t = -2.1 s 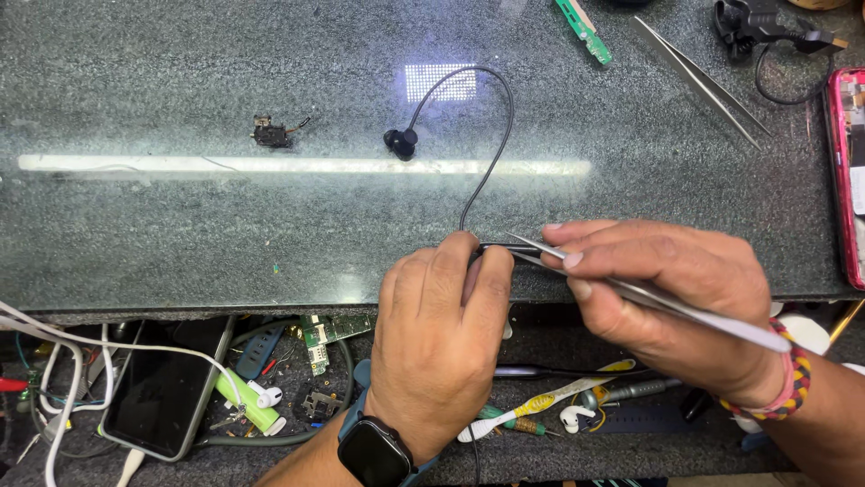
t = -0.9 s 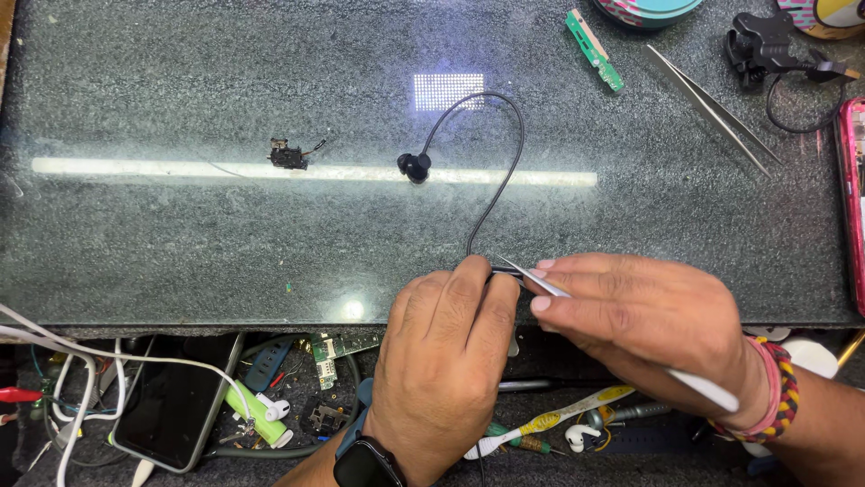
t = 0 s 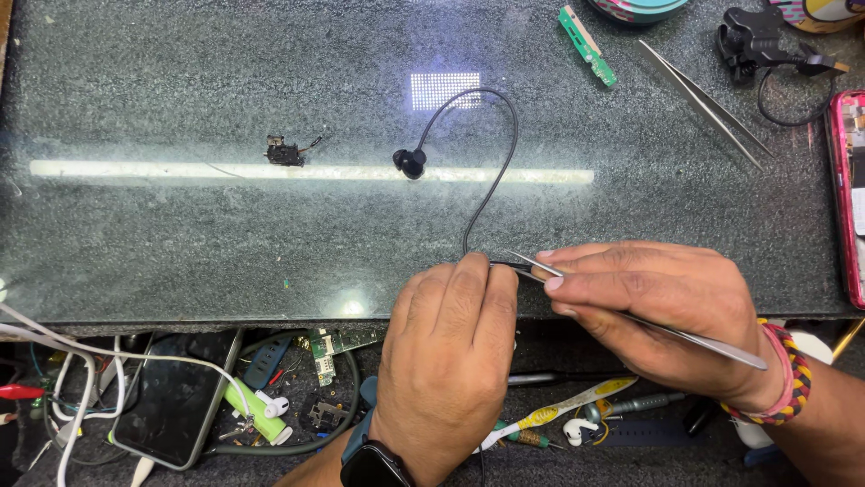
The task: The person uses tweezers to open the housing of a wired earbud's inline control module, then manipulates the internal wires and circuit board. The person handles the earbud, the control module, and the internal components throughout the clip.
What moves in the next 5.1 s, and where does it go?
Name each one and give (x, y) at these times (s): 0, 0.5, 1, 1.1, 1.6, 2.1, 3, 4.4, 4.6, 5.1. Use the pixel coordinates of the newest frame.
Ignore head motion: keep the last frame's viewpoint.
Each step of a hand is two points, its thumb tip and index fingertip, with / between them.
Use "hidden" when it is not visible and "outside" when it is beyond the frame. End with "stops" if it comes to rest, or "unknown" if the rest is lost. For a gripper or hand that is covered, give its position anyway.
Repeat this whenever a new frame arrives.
long steel tweezers: (638, 319) (600, 325) (613, 330) (616, 330) (615, 331) (648, 354) (762, 292) (693, 355) (692, 356) (698, 361)
black neckband earphones: (503, 266) (518, 274) (511, 272) (514, 272) (513, 270) (517, 272) (555, 277) (555, 267) (541, 268) (548, 270)
left hand: (503, 317)/(504, 261) (505, 322)/(507, 266) (496, 321)/(512, 275) (497, 324)/(512, 275) (507, 325)/(512, 275) (512, 325)/(515, 270) (509, 310)/(538, 259) (528, 306)/(546, 262) (541, 293)/(553, 268) (545, 302)/(565, 272)
right hand: (563, 307)/(559, 288) (558, 322)/(557, 306) (568, 320)/(568, 309) (568, 321)/(568, 310) (568, 324)/(567, 310) (576, 318)/(580, 308) (678, 302)/(690, 274) (603, 325)/(610, 302) (600, 324)/(606, 300) (599, 324)/(611, 307)

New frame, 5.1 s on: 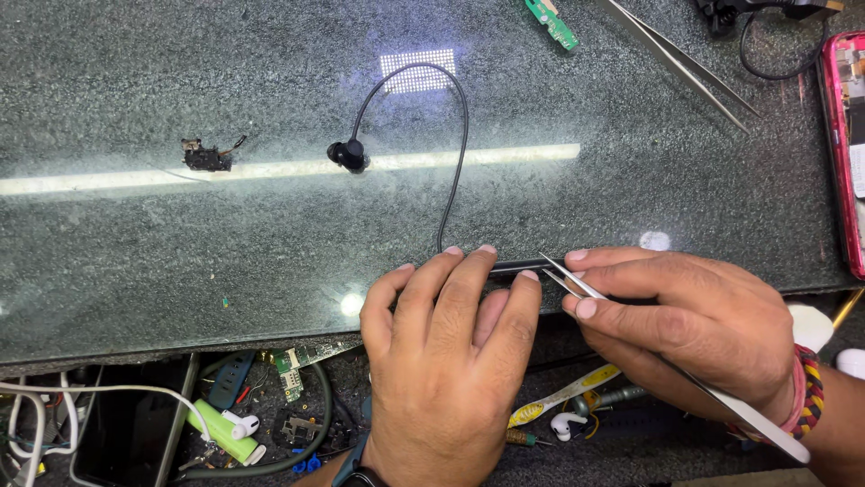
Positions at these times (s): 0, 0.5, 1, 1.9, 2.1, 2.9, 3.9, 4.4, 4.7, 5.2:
long steel tweezers: (673, 365) (671, 362) (666, 356) (751, 170) (629, 70) (612, 61) stops
black neckband earphones: (511, 268) (515, 269) (514, 263) (517, 263) (516, 266) (520, 274) (527, 315) (518, 316) (524, 318) (543, 335)
black plastic module cover: hidden hidden hidden hidden hidden hidden (527, 309) (519, 310) (527, 311) (568, 302)
left hand: (508, 305)/(526, 272) (511, 304)/(524, 273) (512, 302)/(526, 264) (521, 310)/(532, 268) (527, 323)/(534, 272) (512, 309)/(520, 284) (544, 354)/(555, 322) (544, 349)/(553, 328) (546, 357)/(555, 334) (559, 368)/(575, 334)
right hand: (572, 321)/(579, 306) (569, 318)/(582, 302) (569, 311)/(583, 298) (683, 185)/(732, 67) (733, 114)/outside (565, 294)/(535, 244) (578, 353)/(565, 310) (565, 350)/(558, 310) (568, 346)/(558, 302) (623, 323)/(631, 282)

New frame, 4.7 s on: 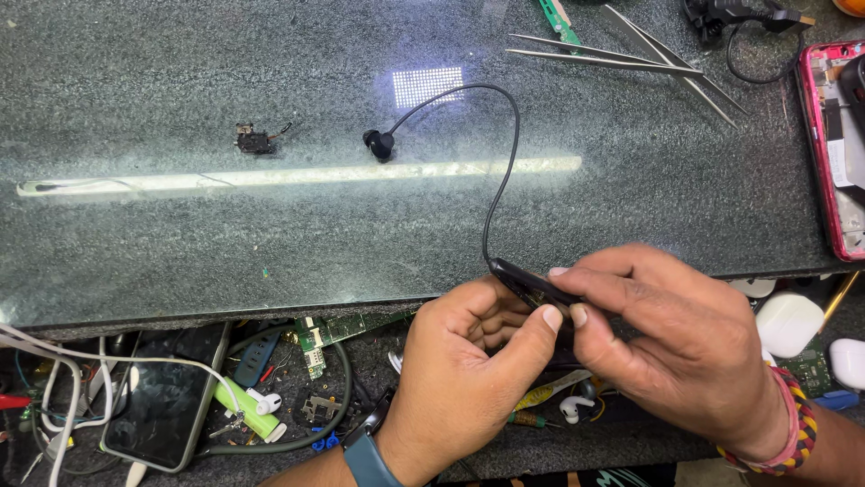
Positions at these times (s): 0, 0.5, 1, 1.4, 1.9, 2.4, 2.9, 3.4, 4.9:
black neckband earphones: (531, 288) (549, 306) (571, 337) (584, 352) (595, 367) (599, 370) (610, 380) (596, 379) (569, 330)
black plastic module cover: (534, 281) (571, 272) (602, 281) (608, 288) (620, 286) (626, 282) (635, 287) (616, 294) (574, 269)
left hand: (552, 322)/(559, 304) (563, 333)/(578, 306) (586, 370)/(609, 341) (594, 386)/(619, 356) (601, 404)/(627, 382) (597, 411)/(627, 388) (605, 424)/(626, 410) (599, 416)/(616, 401) (580, 369)/(597, 345)
right hand: (571, 312)/(562, 271) (621, 290)/(627, 252) (678, 279)/(656, 257) (692, 257)/(659, 248) (698, 243)/(664, 236) (704, 230)/(666, 225) (698, 227)/(662, 227) (679, 246)/(649, 230) (629, 276)/(630, 254)

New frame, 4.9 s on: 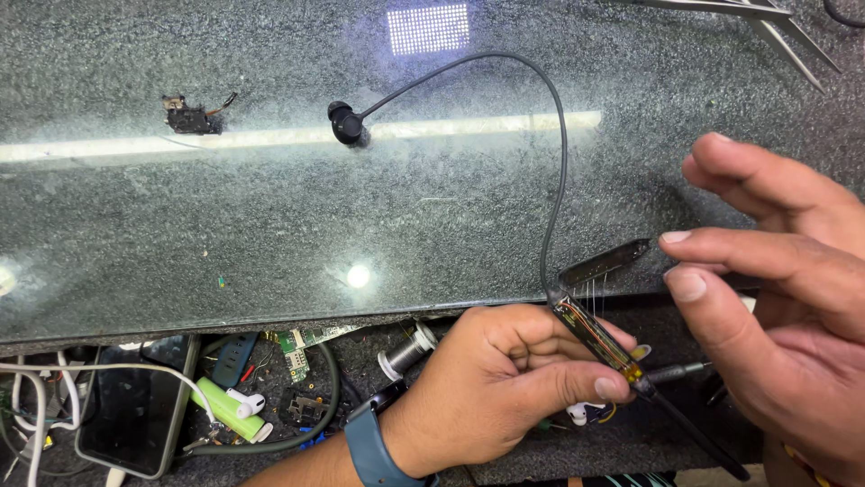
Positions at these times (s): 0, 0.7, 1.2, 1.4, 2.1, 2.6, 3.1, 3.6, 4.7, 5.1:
black neckband earphones: (595, 337) (596, 319) (627, 353) (630, 352) (634, 334) (608, 311) (582, 302) (565, 307) (532, 359) (567, 389)
black plastic module cover: (604, 262) (597, 262) (618, 294) (620, 294) (626, 277) (602, 259) (574, 254) hidden hidden (507, 334)
left hand: (607, 389)/(628, 356) (601, 351)/(624, 346) (583, 353)/(620, 327) (581, 347)/(618, 326) (591, 352)/(622, 352) (376, 188)/(321, 126) (465, 243)/(436, 198) (461, 286)/(439, 204) (446, 214)/(407, 150) (385, 189)/(371, 149)
right hand: (679, 278)/(684, 251) (673, 380)/(682, 341) (730, 403)/(731, 394) (723, 394)/(726, 378) (730, 384)/(714, 355) (692, 366)/(697, 312) (653, 301)/(670, 243) (528, 236)/(518, 183) (671, 400)/(665, 337) (604, 426)/(591, 365)

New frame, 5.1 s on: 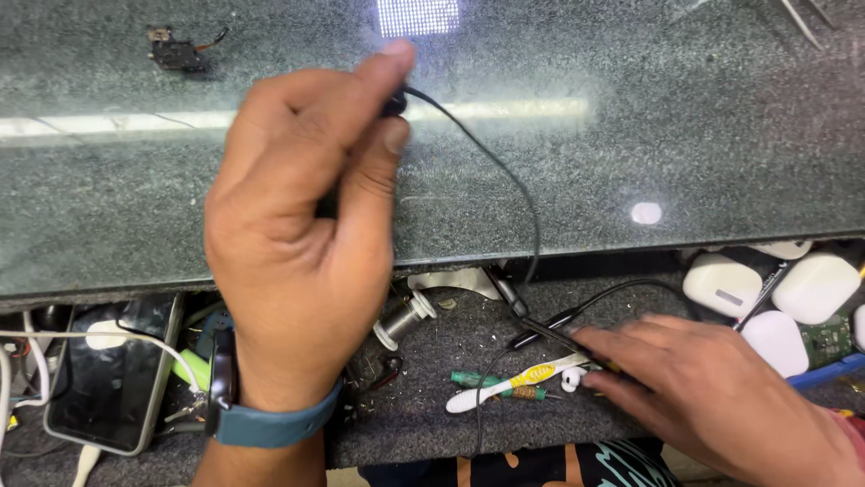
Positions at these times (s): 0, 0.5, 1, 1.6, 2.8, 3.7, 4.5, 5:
black neckband earphones: (568, 344) (676, 191) (608, 171) (597, 182) (573, 175) (551, 273) stops
black plastic module cover: (508, 292) (589, 248) (547, 235) (533, 214) (375, 121) (414, 95) stops
left hand: (399, 126)/(388, 79) (200, 129)/(177, 55) (428, 199)/(409, 144) (551, 242)/(537, 218) (361, 151)/(332, 126) (533, 348)/(514, 303) outside/(618, 485) (365, 452)/(377, 420)
right hand: (598, 393)/(584, 336) (798, 194)/(763, 160) (705, 141)/(676, 119) (701, 130)/(689, 80) (697, 141)/(687, 94) (830, 226)/outside (775, 346)/(820, 335) (780, 330)/(812, 321)

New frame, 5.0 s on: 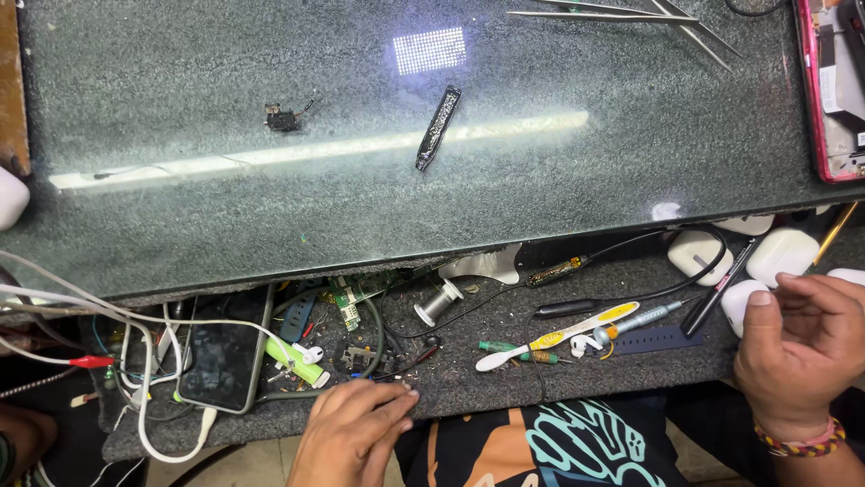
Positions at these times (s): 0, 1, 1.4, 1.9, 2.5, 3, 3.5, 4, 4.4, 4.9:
black neckband earphones: (557, 271) (554, 280) (609, 275) (589, 219) (591, 249) (624, 277) (616, 255) (591, 227) (587, 228) (573, 230)
left hand: (402, 428)/(411, 400) (534, 302)/(525, 297) (583, 309)/(576, 280) (569, 214)/(559, 188) (545, 210)/(537, 173) (551, 223)/(538, 182) (540, 224)/(535, 191) (502, 200)/(483, 119) (525, 222)/(515, 119) (530, 212)/(518, 117)
right hand: (762, 301)/(789, 291) (646, 283)/(611, 257) (721, 252)/(709, 248) (683, 200)/(705, 192) (674, 241)/(714, 231) (742, 290)/(768, 275) (721, 250)/(754, 247) (682, 219)/(706, 214) (670, 224)/(700, 220) (651, 240)/(671, 236)

